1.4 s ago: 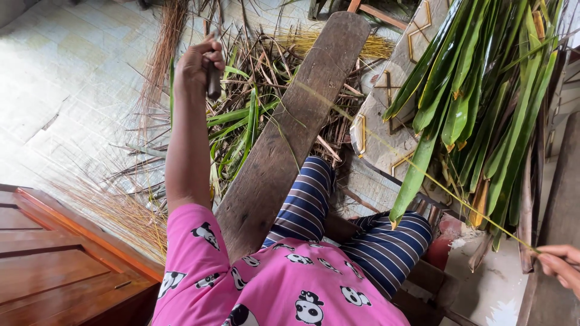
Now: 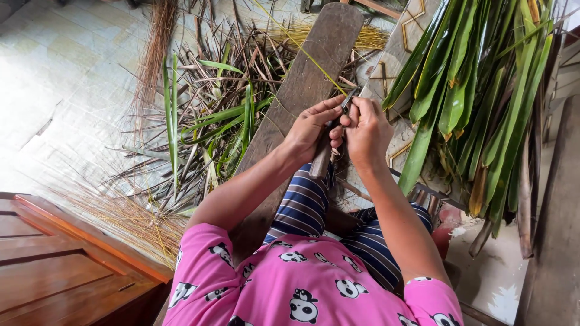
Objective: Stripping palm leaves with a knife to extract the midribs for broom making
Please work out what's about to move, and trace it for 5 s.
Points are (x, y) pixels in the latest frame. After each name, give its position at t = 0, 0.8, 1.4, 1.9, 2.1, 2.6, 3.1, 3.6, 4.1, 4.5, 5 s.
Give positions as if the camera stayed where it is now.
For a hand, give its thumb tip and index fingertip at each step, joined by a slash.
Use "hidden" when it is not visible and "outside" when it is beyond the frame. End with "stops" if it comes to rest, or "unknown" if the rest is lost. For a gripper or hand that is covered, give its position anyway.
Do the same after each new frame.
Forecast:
small knife with dark wooden handle: (328, 143) (278, 105) (239, 83) (211, 69) (184, 67) (292, 153) (301, 160) (283, 129) (283, 144) (262, 115) (266, 110)
thin yellow-green palm midrib: (306, 55) (298, 72) (342, 106) (393, 140) (417, 157) (491, 206) (421, 218) (357, 162) (345, 163) (332, 160) (328, 158)
left hand: (341, 109)/(345, 97) (284, 70)/(286, 62) (239, 49)/(240, 39) (205, 35)/(206, 24) (179, 40)/(174, 27) (312, 134)/(327, 121) (319, 141)/(327, 134) (296, 107)/(303, 95) (298, 119)/(304, 108) (278, 91)/(282, 82) (280, 87)/(284, 77)
right hand: (351, 106)/(352, 103) (360, 131)/(360, 131) (434, 165)/(435, 166) unknown

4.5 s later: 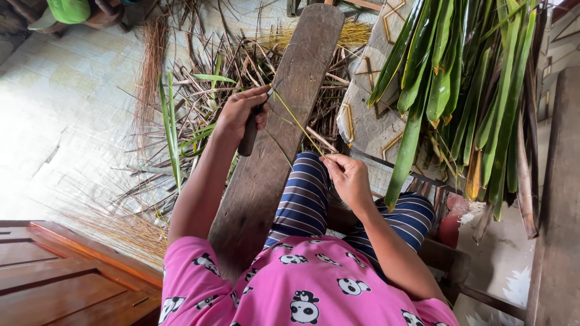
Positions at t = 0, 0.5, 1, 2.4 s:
small knife with dark wooden handle: (254, 121) (258, 117) (268, 144) hidden
left hand: (267, 96)/(271, 87) (269, 92)/(272, 82) (284, 119)/(289, 109) (302, 137)/(305, 128)
right hand: (327, 161)/(320, 161) (324, 157)/(317, 156) (325, 149)/(321, 145) (334, 165)/(331, 159)

